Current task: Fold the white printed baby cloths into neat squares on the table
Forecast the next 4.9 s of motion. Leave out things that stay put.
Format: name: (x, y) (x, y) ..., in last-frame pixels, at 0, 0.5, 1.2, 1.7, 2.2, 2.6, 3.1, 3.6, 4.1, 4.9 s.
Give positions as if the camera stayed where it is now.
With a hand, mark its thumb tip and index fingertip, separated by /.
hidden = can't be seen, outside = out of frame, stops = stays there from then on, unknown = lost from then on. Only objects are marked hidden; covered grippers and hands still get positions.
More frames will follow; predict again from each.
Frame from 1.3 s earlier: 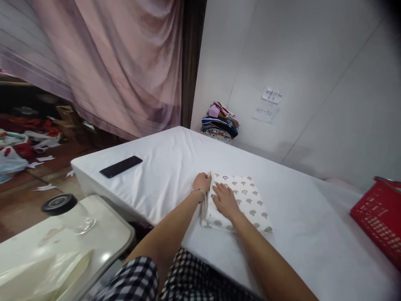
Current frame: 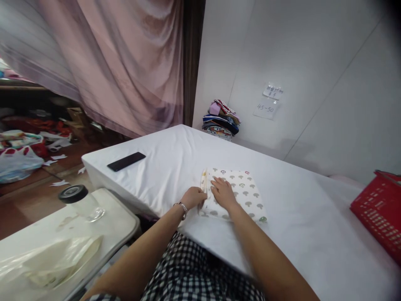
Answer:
left hand: (205, 197)/(202, 200) (204, 203)/(202, 209) (206, 193)/(204, 197) (215, 188)/(216, 187) (213, 181)/(212, 173) (213, 181)/(210, 173) (211, 194)/(206, 180) (217, 171)/(212, 164) (202, 175)/(201, 178) (216, 173)/(211, 177)
right hand: (213, 188)/(210, 183) (211, 198)/(210, 190) (209, 206)/(208, 195) (216, 220)/(211, 204) (236, 204)/(234, 195) (249, 189)/(255, 183) (251, 196)/(258, 190) (255, 202)/(264, 197) (249, 203)/(247, 197) (217, 211)/(216, 192)

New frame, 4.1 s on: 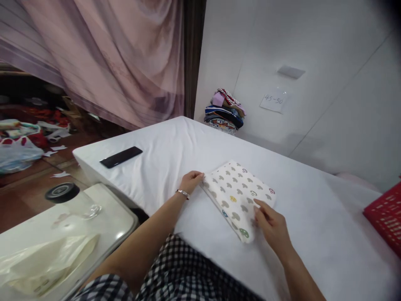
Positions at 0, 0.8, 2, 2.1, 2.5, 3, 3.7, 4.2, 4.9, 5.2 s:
white printed baby cloth: (237, 197) (238, 192) (238, 199) (237, 197) (250, 191) (253, 190) stops
left hand: (203, 175)/(202, 177) (219, 172)/(213, 176) (216, 174)/(213, 172) (218, 174)/(215, 172) (232, 194)/(228, 186) (230, 173)/(231, 176) (234, 174)/(233, 179) (235, 180)/(234, 183) (233, 186)/(228, 187) (233, 193)/(229, 195)
right hand: (256, 210)/(253, 201) (219, 216)/(218, 193) (263, 197)/(277, 196) unknown

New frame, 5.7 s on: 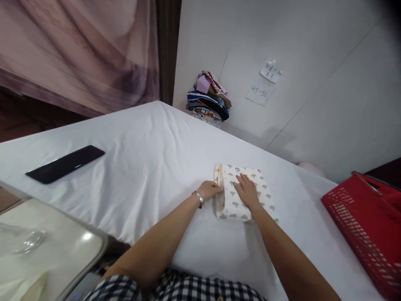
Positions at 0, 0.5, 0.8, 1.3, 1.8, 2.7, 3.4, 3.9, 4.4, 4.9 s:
left hand: (223, 190)/(219, 194) (223, 191)/(220, 191) (225, 192)/(220, 191) (222, 193)/(219, 197) (222, 185)/(221, 187) (220, 179)/(219, 180) (223, 174)/(223, 183) (221, 175)/(221, 182) (230, 182)/(222, 188) (231, 195)/(219, 199)

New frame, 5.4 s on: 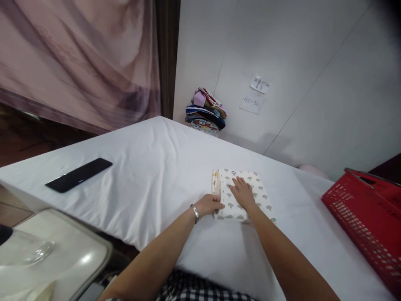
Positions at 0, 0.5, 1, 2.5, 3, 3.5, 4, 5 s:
left hand: (227, 206)/(216, 206) (226, 212)/(217, 213) (222, 198)/(215, 204) (220, 193)/(218, 193) (220, 190)/(219, 190) (221, 188)/(218, 190) (220, 182)/(218, 186) (217, 172)/(216, 176)

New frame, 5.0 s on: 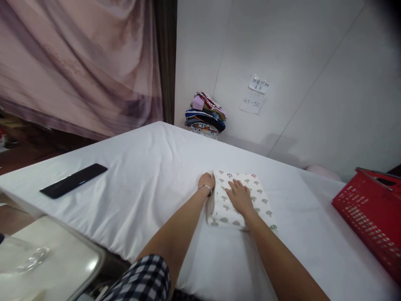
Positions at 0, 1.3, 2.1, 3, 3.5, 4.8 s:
left hand: (214, 175)/(213, 179) (210, 202)/(210, 206) (215, 219)/(216, 221) (217, 219)/(209, 226) (216, 210)/(216, 211) (235, 216)/(227, 197)
right hand: (228, 190)/(229, 183) (223, 207)/(222, 197) (224, 208)/(223, 197) (223, 208)/(223, 197) (220, 212)/(220, 199) (255, 210)/(255, 200)

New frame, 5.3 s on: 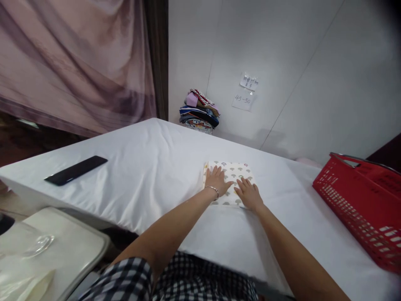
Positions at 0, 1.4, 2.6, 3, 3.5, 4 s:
white printed baby cloth: (229, 183) (231, 186) (231, 185) (224, 189) stops
right hand: (236, 189)/(237, 181) (244, 177)/(247, 172) (250, 184)/(254, 182) (245, 191)/(250, 182) (215, 180)/(217, 172) (215, 178)/(217, 171)

